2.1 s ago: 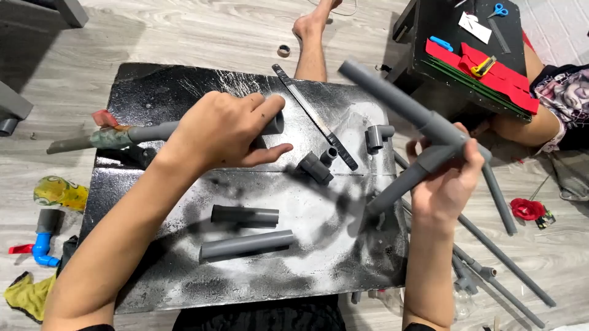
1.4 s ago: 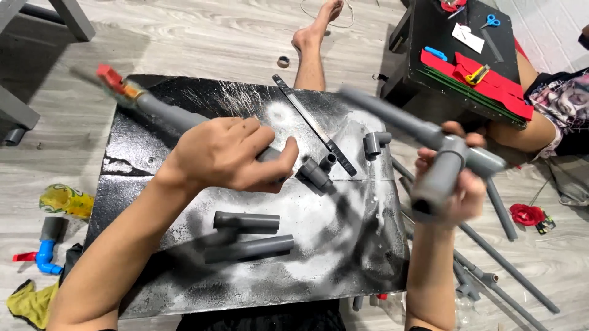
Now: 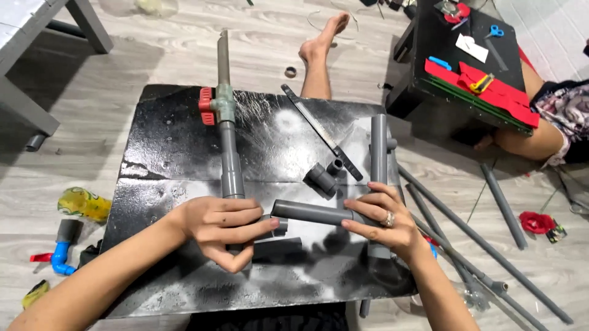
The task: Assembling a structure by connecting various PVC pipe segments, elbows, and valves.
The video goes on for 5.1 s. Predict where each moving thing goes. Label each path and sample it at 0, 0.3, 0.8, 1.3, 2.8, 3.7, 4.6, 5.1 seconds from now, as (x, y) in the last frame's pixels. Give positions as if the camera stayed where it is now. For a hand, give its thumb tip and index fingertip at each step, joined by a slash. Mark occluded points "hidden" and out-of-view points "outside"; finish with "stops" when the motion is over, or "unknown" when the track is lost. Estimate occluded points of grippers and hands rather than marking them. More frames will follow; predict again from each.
gray pipe with green ball valve and red handle: (229, 152) (240, 157) (241, 177) (231, 194) (231, 85) (229, 118) (241, 124) (242, 126)
short gray PVC connecting pipe: (311, 213) (314, 227) (299, 260) (292, 276) (189, 182) (148, 169) (160, 163) (163, 164)
gray PVC tee fitting: (375, 223) (383, 233) (360, 257) (341, 264) (211, 226) (140, 204) (151, 205) (153, 208)
longer gray PVC pipe: (378, 152) (378, 161) (347, 180) (337, 192) (266, 177) (202, 206) (235, 205) (231, 208)
blue tap with red handle and gray socket: (431, 246) (431, 246) (431, 246) (431, 246) hidden hidden (319, 223) (307, 210)
left hand: (259, 232)/(239, 247) (269, 244)/(248, 260) (268, 271)/(263, 291) (248, 301)/(241, 309) (197, 117)/(195, 112) (189, 131)/(192, 105) (250, 214)/(252, 197) (255, 212)/(261, 189)
right hand: (348, 226)/(341, 225) (353, 237)/(347, 235) (331, 260)/(323, 262) (318, 266)/(312, 279) (376, 207)/(381, 193) (422, 229)/(429, 215) (310, 224)/(299, 208) (305, 219)/(293, 201)

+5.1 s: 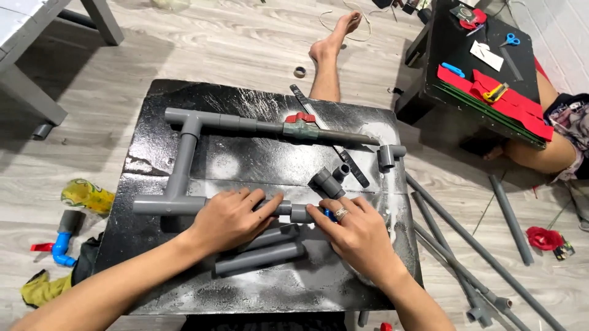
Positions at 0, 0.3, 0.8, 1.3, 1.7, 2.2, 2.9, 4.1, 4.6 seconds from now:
gray pipe with green ball valve and red handle: (262, 127) (264, 129) (264, 130) (269, 129) (267, 129) (271, 124) (273, 120) (280, 103) (289, 92)
short gray PVC connecting pipe: (184, 160) (186, 162) (184, 163) (187, 160) (185, 162) (188, 161) (190, 160) (185, 142) (173, 125)
gray PVC tee fitting: (172, 203) (175, 207) (172, 208) (174, 205) (171, 209) (175, 207) (178, 207) (174, 190) (166, 172)
blue tap with red handle and gray socket: (323, 213) (324, 212) (327, 210) (329, 211) (323, 211) (323, 212) (325, 209) (317, 223) (313, 220)
left hand: (270, 213)/(278, 190) (271, 215)/(278, 193) (270, 212)/(281, 195) (281, 216)/(289, 195) (277, 218)/(283, 199) (274, 215)/(277, 196) (279, 216)/(281, 187) (238, 204)/(236, 199) (239, 173)/(232, 190)
right hand: (321, 222)/(310, 204) (321, 218)/(308, 200) (315, 220)/(303, 202) (310, 213)/(306, 201) (329, 222)/(325, 189) (319, 221)/(314, 204) (319, 221)/(315, 204) (301, 232)/(298, 213) (302, 215)/(294, 208)

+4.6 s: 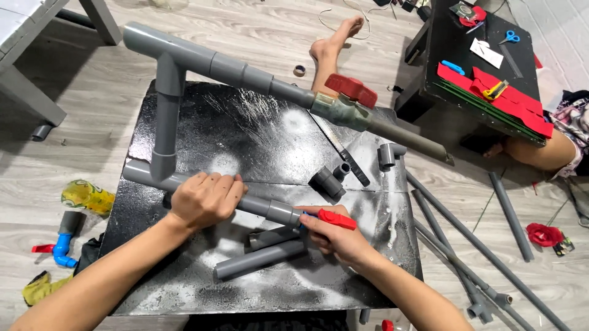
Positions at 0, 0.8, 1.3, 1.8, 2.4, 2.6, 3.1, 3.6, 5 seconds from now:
gray pipe with green ball valve and red handle: (283, 90) (258, 86) (257, 84) (358, 4) (354, 10) (394, 19) (334, 44) (299, 70) (277, 60)
short gray PVC connecting pipe: (167, 126) (165, 134) (167, 133) (145, 48) (307, 103) (331, 125) (328, 161) (323, 173) (295, 175)
gray PVC tee fitting: (161, 173) (162, 183) (164, 182) (155, 120) (309, 156) (341, 177) (377, 182) (378, 183) (328, 198)
longer gray PVC pipe: (241, 200) (237, 192) (237, 191) (255, 137) (391, 155) (432, 177) (429, 135) (423, 145) (402, 180)
blue tap with red handle and gray socket: (310, 218) (311, 199) (313, 198) (338, 146) (539, 152) (586, 169) (529, 46) (525, 47) (518, 148)
left hand: (235, 173)/(228, 190) (232, 178)/(230, 179) (232, 184)/(231, 181) (251, 110)/(239, 125) (402, 165)/(378, 147) (441, 192)/(425, 163) (303, 127)/(311, 105) (293, 126)/(290, 143) (241, 108)/(269, 116)
right hand: (299, 213)/(291, 207) (333, 185)/(333, 172) (350, 182)/(340, 165) (362, 173)/(404, 142) (322, 214)/(320, 197) (326, 187)/(348, 137) (371, 180)/(355, 158) (352, 181)/(353, 168) (374, 217)/(338, 166)

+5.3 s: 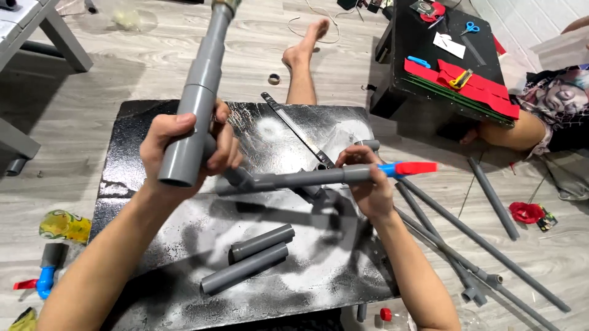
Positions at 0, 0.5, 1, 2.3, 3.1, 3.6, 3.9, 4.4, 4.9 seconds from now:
gray pipe with green ball valve and red handle: (215, 39) (221, 28) (187, 24) (221, 143) (221, 146) (224, 152) (228, 148) stops
short gray PVC connecting pipe: (230, 172) (225, 170) (214, 168) (273, 205) (278, 207) (282, 216) stops
gray PVC tee fitting: (248, 184) (240, 180) (233, 184) (314, 206) (308, 206) (313, 215) (318, 211) (332, 213) (337, 217)
longer gray PVC pipe: (311, 178) (302, 181) (299, 184) (355, 171) (326, 195) (332, 203) (339, 181) (344, 156) (332, 150)
blue tap with red handle and gray socket: (390, 170) (379, 183) (382, 184) (428, 101) (362, 159) (367, 164) (359, 120) (347, 57) (321, 61)
left hand: (183, 115)/(222, 114) (183, 119)/(216, 114) (168, 108)/(203, 101) (231, 211)/(233, 178) (292, 215)/(292, 197) (303, 222)/(304, 199) (308, 221)/(295, 207) (307, 224)/(292, 206) (291, 216)/(292, 208)
right hand: (378, 165)/(346, 149) (334, 192)/(344, 186) (334, 196)/(340, 171) (326, 190)/(330, 183) (308, 200)/(308, 194) (316, 207)/(312, 201) (320, 194)/(318, 190) (332, 174)/(329, 164) (337, 184)/(336, 154)

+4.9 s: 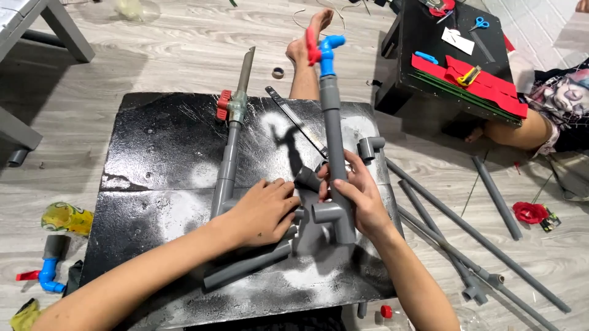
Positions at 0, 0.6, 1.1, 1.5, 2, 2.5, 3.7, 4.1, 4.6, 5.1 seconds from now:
gray PVC tee fitting: (339, 215) (342, 218) (321, 220) (314, 221) (315, 205) (341, 190) (320, 218) (317, 228) (354, 196) (355, 176)
longer gray PVC pipe: (335, 147) (314, 156) (271, 186) (261, 193) (253, 190) (257, 186) (255, 203) (255, 211) (316, 132) (379, 123)
blue tap with red handle and gray socket: (326, 57) (274, 66) (175, 132) (155, 143) (148, 163) (143, 171) (144, 191) (135, 197) (242, 38) (392, 49)
left hand: (292, 213)/(293, 205) (297, 214)/(288, 212) (303, 212)/(299, 187) (296, 218)/(274, 187) (289, 205)/(263, 188) (287, 203)/(257, 180) (266, 195)/(264, 194) (264, 202)/(264, 203) (286, 179)/(287, 173) (285, 214)/(284, 200)
right hand: (339, 182)/(339, 152) (331, 201)/(326, 157) (302, 233)/(298, 201) (294, 240)/(303, 225) (313, 204)/(315, 194) (319, 194)/(332, 185) (302, 220)/(315, 226) (296, 223)/(307, 238) (340, 184)/(344, 198) (363, 168)/(351, 158)

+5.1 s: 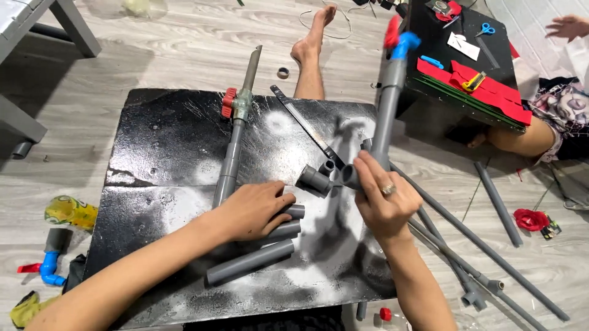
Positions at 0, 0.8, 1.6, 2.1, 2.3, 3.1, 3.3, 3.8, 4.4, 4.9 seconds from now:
short gray PVC connecting pipe: (285, 212) (279, 201) (278, 201) (276, 200) (273, 197) (273, 201) (272, 205) (270, 197) stops
gray PVC tee fitting: (359, 177) (318, 194) (318, 193) (310, 196) (314, 195) (311, 202) (308, 207) (311, 196) stops
longer gray PVC pipe: (385, 124) (324, 148) (323, 150) (315, 150) (314, 151) (321, 144) (318, 145) stops
blue tap with red handle and gray socket: (399, 51) (325, 83) (327, 88) (316, 99) (314, 100) (330, 73) (329, 61) (325, 57) stops
left hand: (288, 213)/(287, 200) (289, 210)/(291, 191) (289, 207)/(295, 188) (290, 205)/(295, 184) (289, 203)/(290, 182) (295, 217)/(284, 191) (290, 219)/(281, 193) (260, 206)/(261, 185) (256, 206)/(256, 191) (255, 203)/(253, 193)
right hand: (367, 169)/(356, 158) (314, 194)/(307, 188) (311, 194)/(301, 187) (305, 205)/(300, 180) (309, 199)/(319, 178) (314, 206)/(318, 163) (308, 212)/(315, 162) (312, 196)/(319, 158) (303, 206)/(317, 157) (304, 206)/(316, 160)

